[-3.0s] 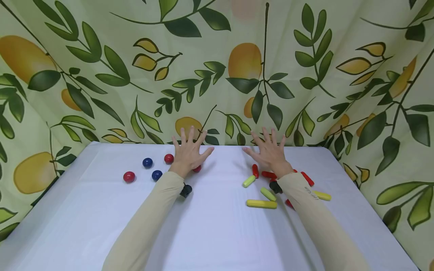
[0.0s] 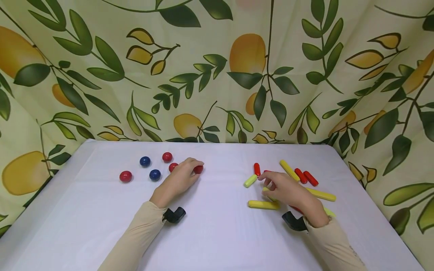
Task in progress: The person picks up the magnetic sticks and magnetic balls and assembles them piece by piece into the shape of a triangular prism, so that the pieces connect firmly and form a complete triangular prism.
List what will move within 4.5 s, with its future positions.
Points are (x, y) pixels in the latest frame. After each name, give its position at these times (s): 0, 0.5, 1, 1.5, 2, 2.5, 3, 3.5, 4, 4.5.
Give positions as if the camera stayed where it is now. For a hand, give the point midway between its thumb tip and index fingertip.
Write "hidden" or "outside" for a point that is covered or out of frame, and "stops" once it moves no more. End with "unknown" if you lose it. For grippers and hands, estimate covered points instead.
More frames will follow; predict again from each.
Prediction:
red magnetic ball: (198, 169) (199, 173) (203, 178) (202, 179) (209, 181) (216, 188) (221, 193) (224, 194) (225, 195) (224, 198)
short light green magnetic stick: (267, 190) (268, 191) (264, 189) (263, 191) (257, 186) (251, 189) (247, 192) (244, 195) (241, 196) (240, 196)
left hand: (202, 171) (203, 176) (207, 180) (206, 182) (212, 186) (220, 192) (225, 196) (227, 198) (228, 200) (227, 203)
right hand: (263, 190) (265, 193) (261, 192) (262, 195) (256, 190) (249, 192) (245, 196) (241, 199) (238, 200) (238, 201)

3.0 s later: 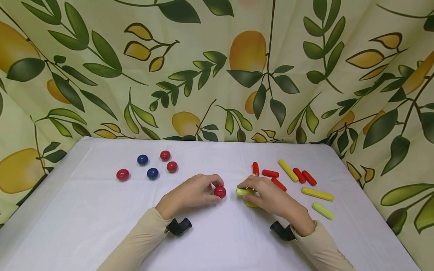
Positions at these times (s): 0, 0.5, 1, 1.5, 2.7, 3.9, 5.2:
red magnetic ball: (220, 192) (222, 193) (224, 195) (223, 197) (227, 210) (225, 217) (225, 218)
short light green magnetic stick: (245, 192) (243, 194) (239, 195) (238, 196) (231, 195) (224, 201) (222, 201)
red magnetic ball: (172, 167) (172, 167) (172, 167) (172, 167) (172, 167) (172, 167) (181, 172)
left hand: (224, 196) (226, 198) (227, 200) (225, 203) (226, 215) (190, 167) (189, 177)
right hand: (243, 196) (240, 198) (237, 200) (237, 200) (231, 196) (225, 205) (223, 212)

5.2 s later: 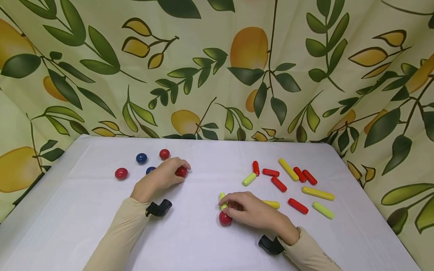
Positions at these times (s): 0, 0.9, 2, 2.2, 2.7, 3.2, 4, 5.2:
red magnetic ball: (225, 218) (224, 217) (225, 215) (226, 214) (230, 205) (233, 198) (233, 195) (232, 189)
short light green magnetic stick: (222, 201) (222, 199) (218, 199) (217, 199) (216, 198) (218, 194) (218, 194) (218, 191)
red magnetic ball: (181, 172) (202, 179) (211, 185) (209, 186) (204, 189) (204, 191) stops
left hand: (188, 176) (208, 182) (216, 190) (214, 192) (210, 194) (211, 197) stops
right hand: (224, 212) (221, 213) (223, 210) (224, 209) (225, 208) (229, 201) (249, 190) (250, 189)

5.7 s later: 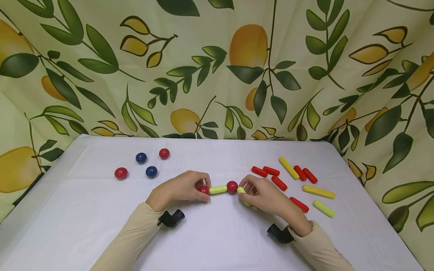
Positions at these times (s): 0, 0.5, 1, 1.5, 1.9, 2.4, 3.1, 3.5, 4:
short light green magnetic stick: (243, 193) (237, 201) (236, 202) stops
left hand: (211, 197) (211, 197) (211, 197) (212, 196) (212, 195) (205, 185) (185, 170) (173, 171) (163, 176)

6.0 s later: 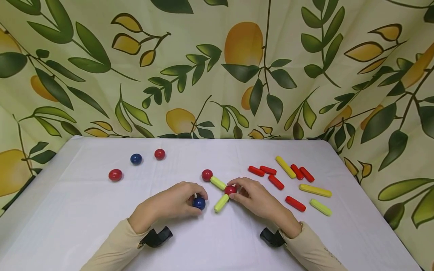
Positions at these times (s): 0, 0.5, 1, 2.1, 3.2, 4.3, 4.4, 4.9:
red magnetic ball: (231, 191) (230, 193) (230, 195) (230, 209) (219, 222) (214, 220) stops
short light green magnetic stick: (218, 183) (219, 182) (222, 183) (230, 193) (232, 211) stops
red magnetic ball: (207, 175) (210, 173) (215, 172) (230, 179) (242, 200) (241, 204) stops
short light green magnetic stick: (222, 203) (219, 202) (217, 202) (214, 207) (209, 208) stops
blue magnetic ball: (199, 203) (204, 211) (202, 209) (198, 204) (200, 194) stops
short red magnetic stick: (256, 171) (256, 171) (256, 171) (256, 171) (252, 177) (233, 185) (232, 185) (228, 190)
left hand: (206, 210) (210, 218) (210, 214) (204, 210) (205, 197) stops
right hand: (230, 194) (229, 195) (230, 198) (254, 177) (255, 179) (233, 189) (232, 189) (229, 193)

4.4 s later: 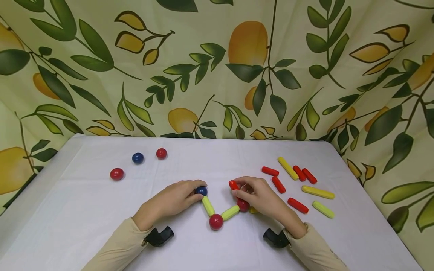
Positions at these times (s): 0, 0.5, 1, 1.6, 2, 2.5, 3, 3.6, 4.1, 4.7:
red magnetic ball: (216, 221) (217, 223) (218, 228) (213, 230) (213, 230) (209, 227) (206, 228) stops
short light green magnetic stick: (231, 213) (231, 214) (231, 216) (227, 218) (227, 219) (224, 216) (221, 218) (220, 216) stops
red magnetic ball: (243, 205) (244, 208) (243, 209) (239, 211) (238, 208) (236, 206) (234, 209) (233, 206) (233, 206) (230, 203)
blue magnetic ball: (201, 191) (203, 192) (208, 194) (210, 194) (210, 195) (207, 193) (206, 194) (204, 193) (203, 193) (199, 193)
short red magnetic stick: (235, 186) (231, 190) (228, 194) (224, 199) (224, 201) (221, 200) (220, 202) (218, 199) (218, 200) (215, 198)
long yellow magnetic stick: (254, 210) hidden hidden hidden hidden (250, 203) (269, 204) (288, 206) stops
left hand: (206, 193) (208, 194) (213, 196) (214, 196) (214, 196) (212, 195) (214, 200) (211, 197) (211, 196) (204, 196)
right hand: (234, 190) (231, 193) (228, 196) (225, 200) (228, 198) (240, 207) (242, 204) (264, 181) (269, 176) (266, 179)

